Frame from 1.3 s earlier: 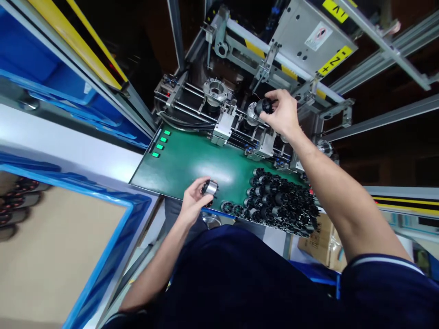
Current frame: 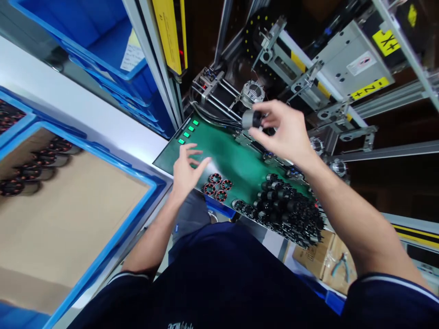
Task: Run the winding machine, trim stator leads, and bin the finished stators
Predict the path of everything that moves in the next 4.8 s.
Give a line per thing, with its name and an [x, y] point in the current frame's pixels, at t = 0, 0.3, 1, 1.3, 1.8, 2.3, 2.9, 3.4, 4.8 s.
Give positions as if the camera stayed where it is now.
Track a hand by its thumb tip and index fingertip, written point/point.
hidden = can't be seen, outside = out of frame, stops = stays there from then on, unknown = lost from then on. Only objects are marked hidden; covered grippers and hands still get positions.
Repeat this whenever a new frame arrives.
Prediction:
unwound stator core: [252, 120] [259, 87] [256, 89] stops
unwound stator core: hidden hidden hidden hidden hidden [342, 204] [326, 175] [399, 256] [370, 195]
unwound stator core: [238, 206] [238, 206] [238, 206] [238, 206] [242, 208] [276, 185] [293, 145] [361, 223] [329, 175]
left hand: [212, 162]/[200, 151] [198, 163]/[197, 163] [197, 162]/[197, 163] [196, 161]/[196, 162] [237, 213]/[240, 209] [282, 196]/[280, 175] [300, 160]/[294, 142] [388, 242]/[365, 208] [345, 188]/[328, 169]
right hand: [248, 130]/[251, 110] [256, 96]/[262, 80] [244, 110]/[257, 82] [245, 126]/[260, 96] [245, 215]/[245, 206] [329, 206]/[338, 190] [318, 178]/[324, 170] [412, 267]/[390, 232] [367, 200]/[368, 185]

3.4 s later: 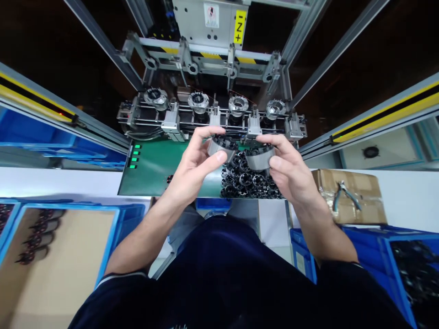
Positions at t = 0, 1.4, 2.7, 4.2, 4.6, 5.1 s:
unwound stator core: [259, 157] [267, 118] [283, 100] [276, 107] stops
unwound stator core: [221, 148] [221, 122] [198, 177] [229, 148] [240, 98] [240, 97]
left hand: [227, 151]/[222, 134] [228, 126]/[224, 118] [204, 180]/[195, 172] [231, 184]/[224, 176] [183, 154]/[179, 150] [158, 113]/[149, 89]
right hand: [266, 161]/[260, 141] [263, 124]/[267, 109] [277, 109]/[279, 95] [234, 156]/[228, 140] [239, 105]/[239, 92] [241, 105]/[237, 96]

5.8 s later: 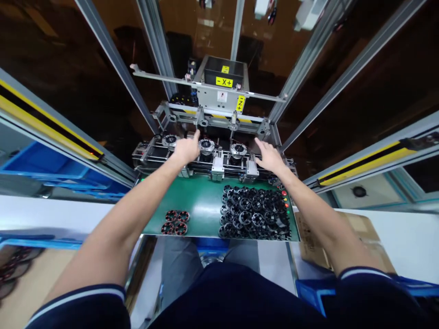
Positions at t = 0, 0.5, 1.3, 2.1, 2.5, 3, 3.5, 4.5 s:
copper-wound stator: [180, 228] [180, 228] [180, 231] [210, 281] [212, 272] [208, 271] [204, 279] [199, 263]
blue-handled wire cutters: [339, 240] [339, 240] [339, 240] [339, 240] [341, 234] [328, 267] [236, 274] [242, 258]
left hand: [195, 149]/[192, 132] [203, 165]/[205, 145] [182, 234]/[180, 231] [219, 286]/[211, 287] [221, 281]/[211, 277] [220, 275]/[212, 277] [215, 284]/[209, 283] [200, 266]/[201, 266]
right hand: [256, 159]/[255, 140] [275, 169]/[279, 151] [292, 225]/[289, 214] [291, 223]/[285, 212] [335, 231]/[345, 229] [305, 255]/[306, 249] [210, 282]/[211, 280] [227, 277]/[225, 273]

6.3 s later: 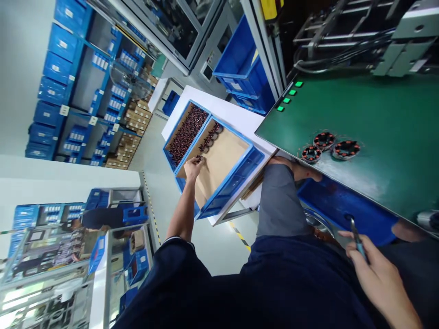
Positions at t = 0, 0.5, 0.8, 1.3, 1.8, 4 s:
copper-wound stator: [346, 149] [346, 149] [346, 149] [388, 223] [361, 225] [196, 166]
blue-handled wire cutters: [357, 239] [353, 249] [334, 244] outside outside [353, 237]
left hand: [202, 161]/[200, 161] [228, 148]/[214, 141] [337, 165]/[339, 149] [401, 244]/[372, 230] [372, 247]/[361, 236] [200, 166]/[199, 167]
right hand: [346, 245]/[340, 236] [342, 251]/[336, 243] [328, 246]/[319, 236] [412, 264]/[403, 248] [378, 258]/[378, 262] [341, 244]/[334, 235]

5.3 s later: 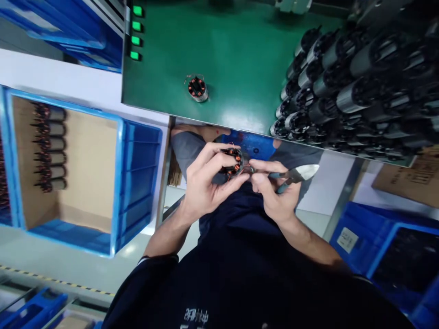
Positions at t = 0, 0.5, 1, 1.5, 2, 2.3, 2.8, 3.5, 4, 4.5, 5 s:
copper-wound stator: [234, 163] [238, 161] [231, 157] [244, 161] [235, 158] [149, 169] [50, 210] hidden hidden hidden hidden
copper-wound stator: [198, 89] [198, 89] [198, 89] [198, 89] [198, 89] [198, 89] [198, 89] [198, 89] [232, 156] [234, 162] [238, 161]
blue-handled wire cutters: [292, 177] [277, 163] [310, 159] [262, 185] [256, 178] [256, 167] [251, 172] [244, 177] [297, 167] [281, 162] [309, 161]
left hand: [248, 177]/[238, 168] [245, 175]/[241, 167] [236, 164]/[236, 166] [253, 173]/[250, 162] [244, 163]/[231, 168] [153, 173]/[154, 175] [60, 203]/[56, 206] [194, 109]/[190, 90] [250, 170]/[233, 162] [245, 174]/[240, 168] [242, 170]/[235, 175]
right hand: [252, 174]/[249, 166] [257, 179]/[258, 183] [275, 177]/[273, 171] [252, 191]/[252, 190] [249, 185]/[243, 185] [247, 177]/[242, 173] unknown

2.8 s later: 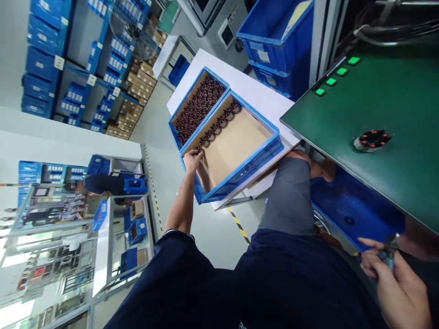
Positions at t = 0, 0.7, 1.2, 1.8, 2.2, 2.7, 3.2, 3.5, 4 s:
copper-wound stator: [372, 140] [372, 140] [433, 251] [407, 248] [434, 261] outside [418, 253] [304, 188] [193, 159]
blue-handled wire cutters: [382, 259] [363, 255] outside outside outside [422, 302] [413, 288] [384, 264] [336, 239]
left hand: [202, 153]/[200, 153] [353, 154]/[369, 138] outside/[424, 255] [414, 273]/[407, 259] outside/[393, 261] outside/[425, 270] outside/[396, 251] [309, 196]/[297, 188] [197, 160]/[196, 159]

